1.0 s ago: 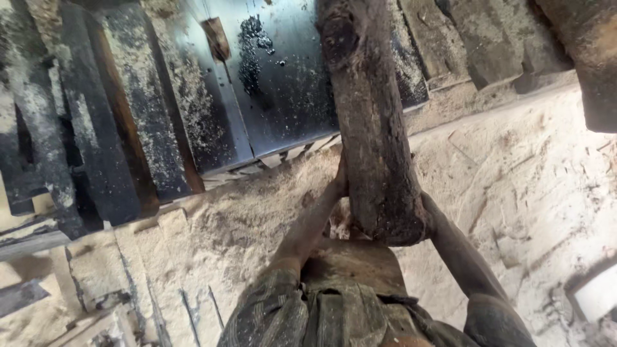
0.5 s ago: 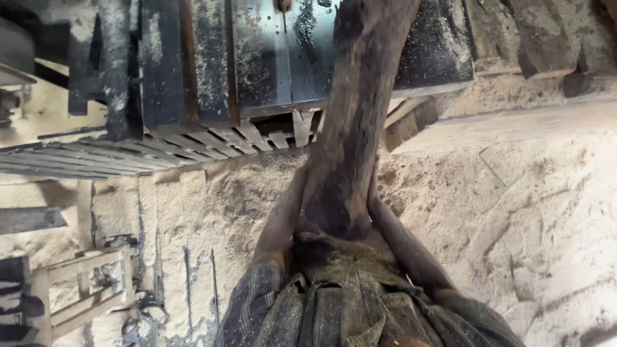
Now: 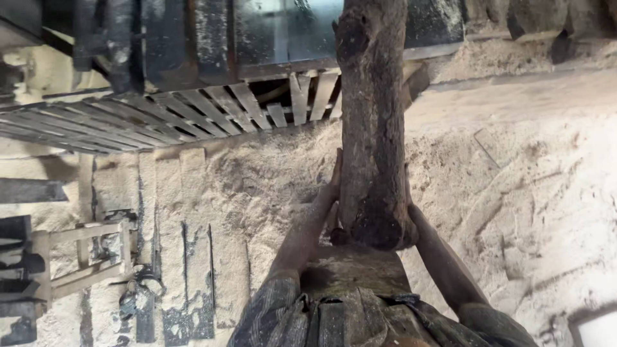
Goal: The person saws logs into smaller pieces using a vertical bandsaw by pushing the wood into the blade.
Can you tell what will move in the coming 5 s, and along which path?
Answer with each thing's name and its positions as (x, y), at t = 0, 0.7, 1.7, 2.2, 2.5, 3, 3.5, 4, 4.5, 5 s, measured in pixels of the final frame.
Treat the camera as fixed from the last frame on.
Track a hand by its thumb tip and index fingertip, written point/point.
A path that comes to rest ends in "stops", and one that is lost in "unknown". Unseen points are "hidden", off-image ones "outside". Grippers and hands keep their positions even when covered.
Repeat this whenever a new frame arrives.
dark knotty log with bark: (373, 120) (357, 165) (351, 162) (345, 155) (340, 146) (330, 125) (320, 96) (303, 60) (301, 25) (289, 2)
left hand: (337, 151)/(365, 154) (325, 211)/(349, 209) (325, 213)/(355, 219) (319, 204)/(346, 201) (314, 197)/(343, 196) (308, 183)/(339, 187) (296, 155)/(328, 162) (283, 122)/(315, 130) (283, 89)/(308, 89) (271, 60)/(299, 63)
right hand: (407, 169)/(373, 172) (396, 212)/(370, 210) (396, 212)/(372, 213) (390, 205)/(366, 209) (384, 199)/(360, 201) (371, 242)/(373, 207) (354, 216)/(363, 183) (332, 162)/(345, 142) (325, 118)/(338, 96) (316, 88)/(332, 75)

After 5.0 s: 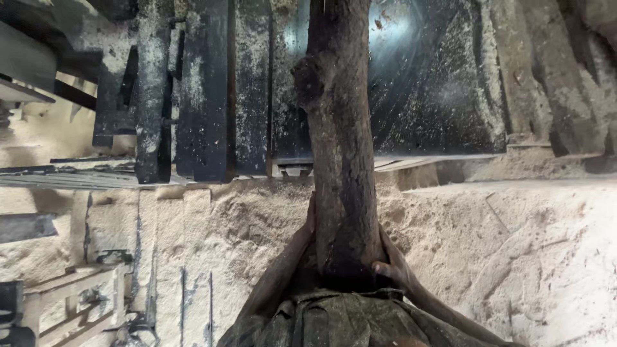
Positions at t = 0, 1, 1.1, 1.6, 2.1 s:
dark knotty log with bark: (342, 143) (361, 87) (361, 88) (360, 79) (365, 57)
left hand: (313, 188)/(343, 196) (347, 146)/(340, 141) (347, 140)/(340, 137) (332, 113)/(343, 118) (318, 79)/(324, 81)
right hand: (377, 264)/(381, 223) (394, 186)/(392, 157) (395, 178)/(394, 152) (396, 143)/(393, 124) (404, 94)/(397, 79)

